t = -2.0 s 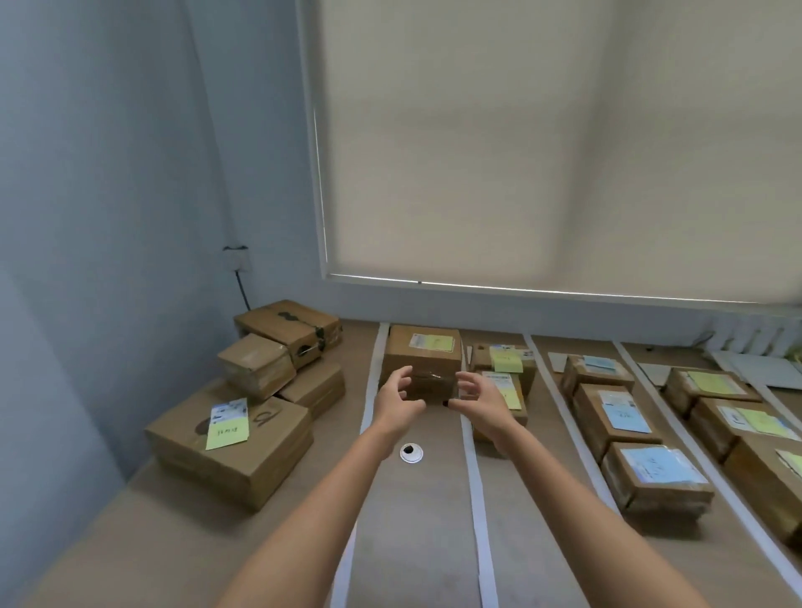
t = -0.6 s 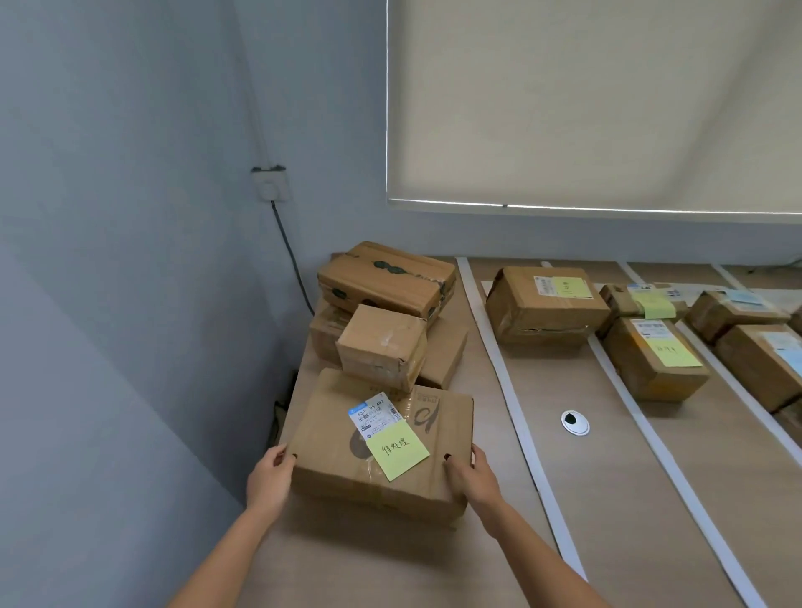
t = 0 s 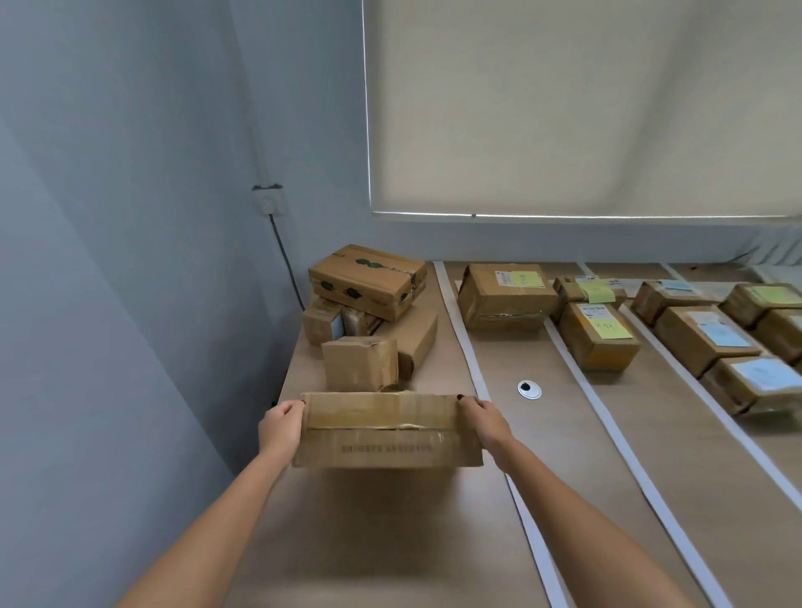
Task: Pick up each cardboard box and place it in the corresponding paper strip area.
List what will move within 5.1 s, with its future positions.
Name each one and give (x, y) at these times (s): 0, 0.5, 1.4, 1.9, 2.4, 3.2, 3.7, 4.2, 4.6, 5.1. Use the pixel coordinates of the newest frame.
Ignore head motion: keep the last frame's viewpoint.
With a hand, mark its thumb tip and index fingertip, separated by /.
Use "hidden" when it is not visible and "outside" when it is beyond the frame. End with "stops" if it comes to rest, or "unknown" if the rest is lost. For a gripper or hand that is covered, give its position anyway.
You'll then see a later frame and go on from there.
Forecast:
large cardboard box with yellow note: (388, 430) (528, 405) (686, 411) (682, 374) (668, 382) (581, 354) (553, 364) (542, 337) (539, 342) (535, 341)
left hand: (298, 404)/(309, 410) (396, 375)/(387, 359) (527, 354)/(536, 369) (499, 355)/(496, 350) (543, 350)/(516, 335) (514, 358)/(503, 362) (488, 369)/(472, 369) (484, 333)/(471, 329) (493, 346)/(475, 336) (507, 354)/(473, 334)
right hand: (462, 396)/(464, 405) (586, 356)/(577, 357) (734, 351)/(705, 351) (770, 342)/(739, 338) (729, 345)/(713, 336) (626, 342)/(630, 328) (609, 353)/(608, 343) (586, 333)/(589, 323) (576, 341)/(584, 325) (571, 340)/(580, 325)

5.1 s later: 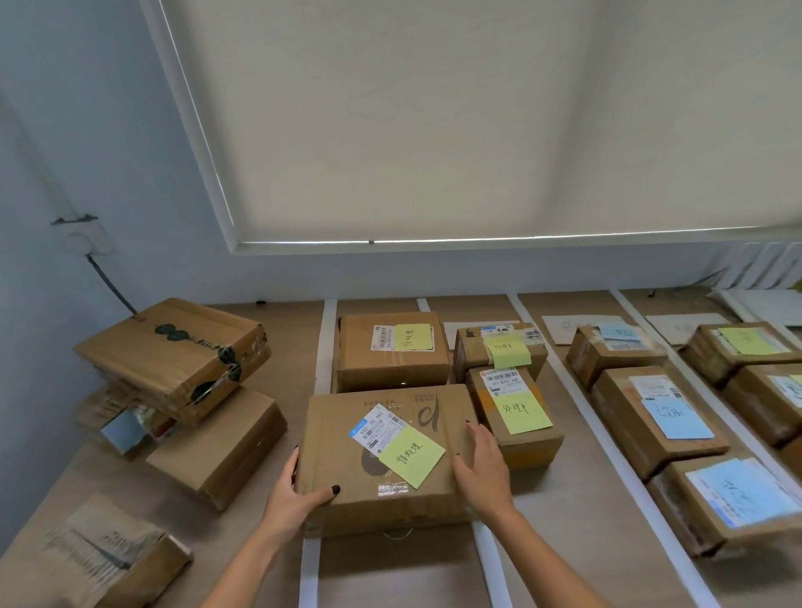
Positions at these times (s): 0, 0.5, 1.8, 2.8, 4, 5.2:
small cardboard box with blue note: (110, 558) (110, 558) (110, 558) (110, 558) (74, 596) outside
left hand: (339, 487)/(303, 445) (330, 472)/(306, 442) (306, 473)/(287, 449) (18, 558)/(41, 504) outside/(11, 554) outside
right hand: (449, 449)/(469, 418) (452, 448)/(470, 417) (450, 452)/(466, 416) (210, 549)/(227, 489) (94, 580)/(140, 541) outside

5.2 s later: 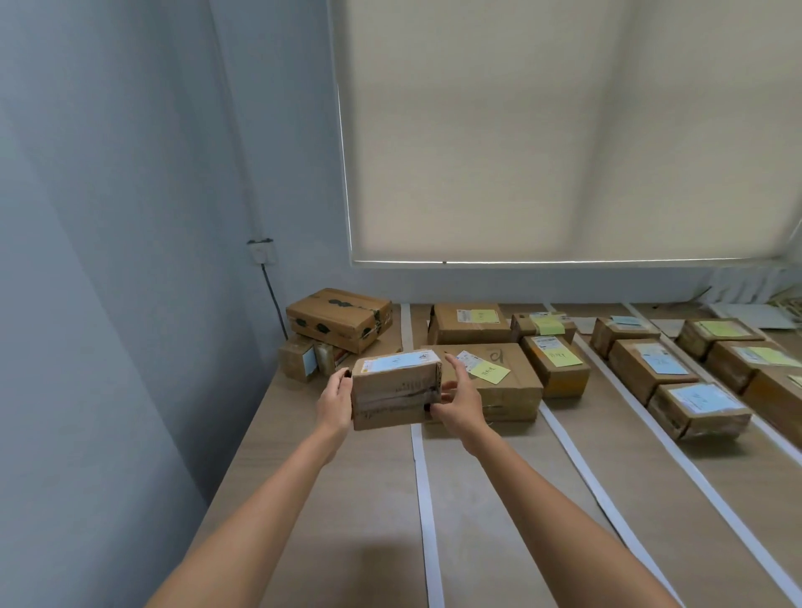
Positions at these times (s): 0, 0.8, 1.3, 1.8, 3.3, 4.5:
small cardboard box with blue note: (397, 389) (443, 405) (523, 426) (596, 413) (604, 406) (594, 400)
left hand: (347, 373)/(350, 368) (414, 407)/(391, 383) (495, 430)/(476, 403) (579, 422)/(552, 402) (590, 408)/(561, 399) (383, 361)/(379, 346)
right hand: (427, 406)/(441, 356) (460, 402)/(476, 379) (543, 427)/(554, 408) (617, 410)/(622, 398) (622, 417)/(629, 396) (407, 364)/(411, 343)

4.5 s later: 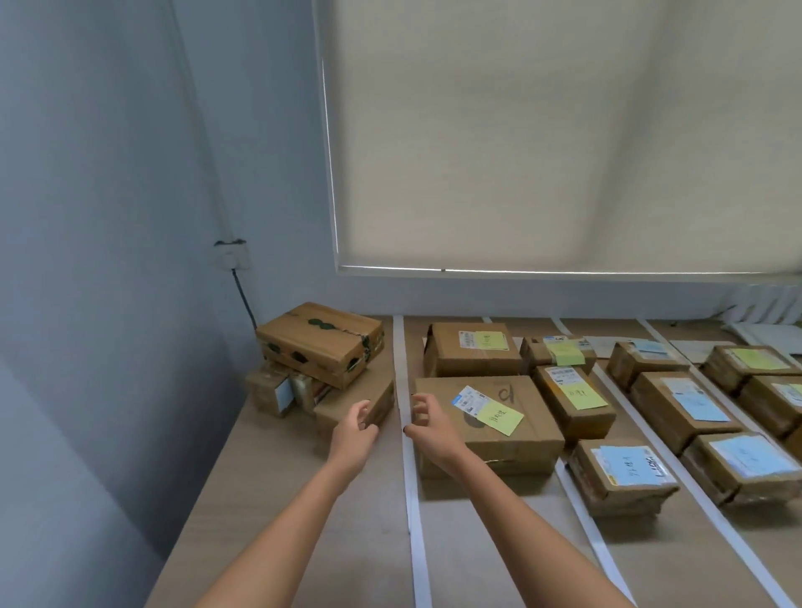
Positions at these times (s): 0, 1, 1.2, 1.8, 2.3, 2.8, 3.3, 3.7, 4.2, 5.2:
cardboard box with green-printed tape: (321, 341) (324, 342) (330, 340) (340, 271) (367, 256) (391, 278) (434, 322) (586, 394) outside outside
left hand: (372, 424)/(368, 398) (284, 344)/(282, 340) (289, 343)/(308, 346) (261, 252)/(288, 248) (294, 211)/(300, 204) (316, 260)/(344, 273) (383, 303)/(387, 290) (529, 392)/(516, 368) outside outside
right hand: (403, 428)/(409, 396) (378, 326)/(374, 329) (371, 339)/(369, 355) (389, 247)/(399, 238) (439, 223)/(452, 201) (473, 243)/(484, 236) (509, 310)/(522, 295) (648, 385)/(627, 379) outside outside

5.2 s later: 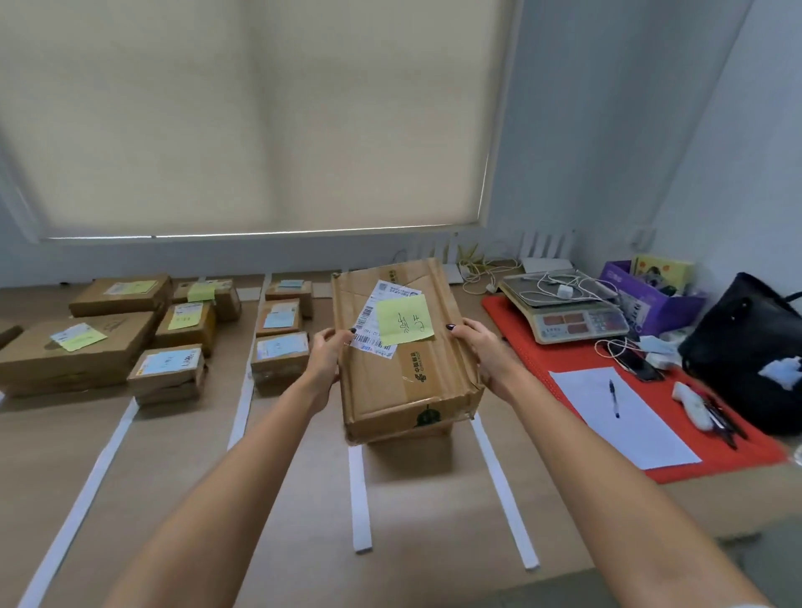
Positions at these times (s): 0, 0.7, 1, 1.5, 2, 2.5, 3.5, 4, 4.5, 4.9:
cardboard box with green-printed tape: (403, 347) (434, 499) (425, 484) (408, 449) (408, 449) (408, 449) hidden hidden hidden hidden
narrow cardboard box with yellow note: (8, 332) (8, 332) (8, 332) (8, 332) (8, 332) (8, 332) (8, 332) (8, 332) outside outside
left hand: (351, 335)/(338, 334) (393, 479)/(380, 476) (391, 473)/(370, 461) (366, 431)/(350, 422) (281, 309)/(269, 289) (110, 296)/(108, 276) outside outside outside outside
right hand: (449, 330)/(449, 322) (462, 483)/(464, 471) (448, 472)/(453, 455) (447, 423)/(462, 400) (321, 319)/(332, 290) (169, 296)/(181, 275) outside outside outside outside

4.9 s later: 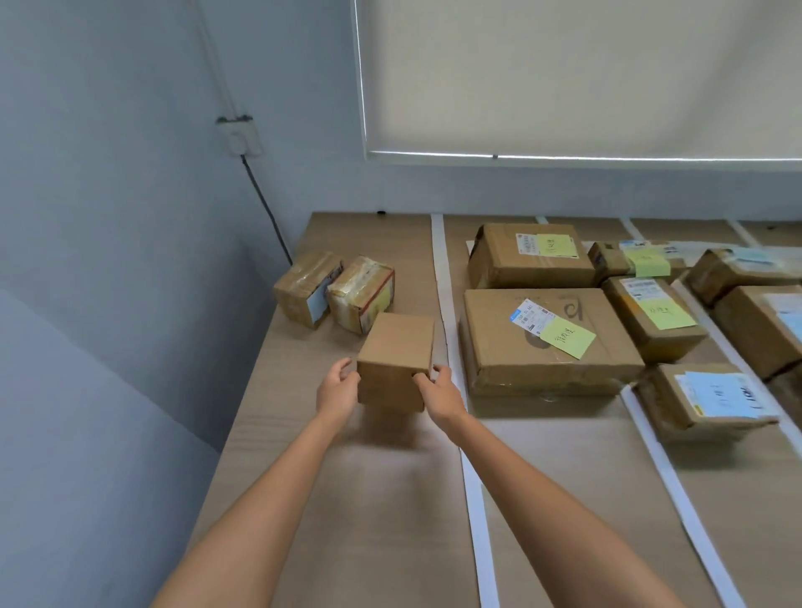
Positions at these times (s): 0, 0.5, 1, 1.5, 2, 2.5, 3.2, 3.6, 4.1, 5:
narrow cardboard box with yellow note: (395, 359) (397, 405) (400, 457) (424, 455) (529, 471) (612, 479) (566, 458) (552, 452) stops
left hand: (354, 372)/(350, 357) (360, 372)/(345, 338) (364, 468)/(374, 453) (404, 481)/(382, 438) (520, 497)/(482, 450) (604, 530)/(573, 468) (554, 505)/(530, 450) (537, 497)/(516, 445) (530, 489)/(511, 439) (534, 478)/(510, 438)
right hand: (417, 373)/(432, 365) (441, 360)/(457, 331) (437, 461)/(415, 454) (461, 491)/(464, 440) (577, 501)/(576, 449) (664, 525)/(666, 476) (608, 497)/(613, 454) (592, 493)/(597, 450) (586, 489)/(592, 445) (582, 489)/(595, 449)

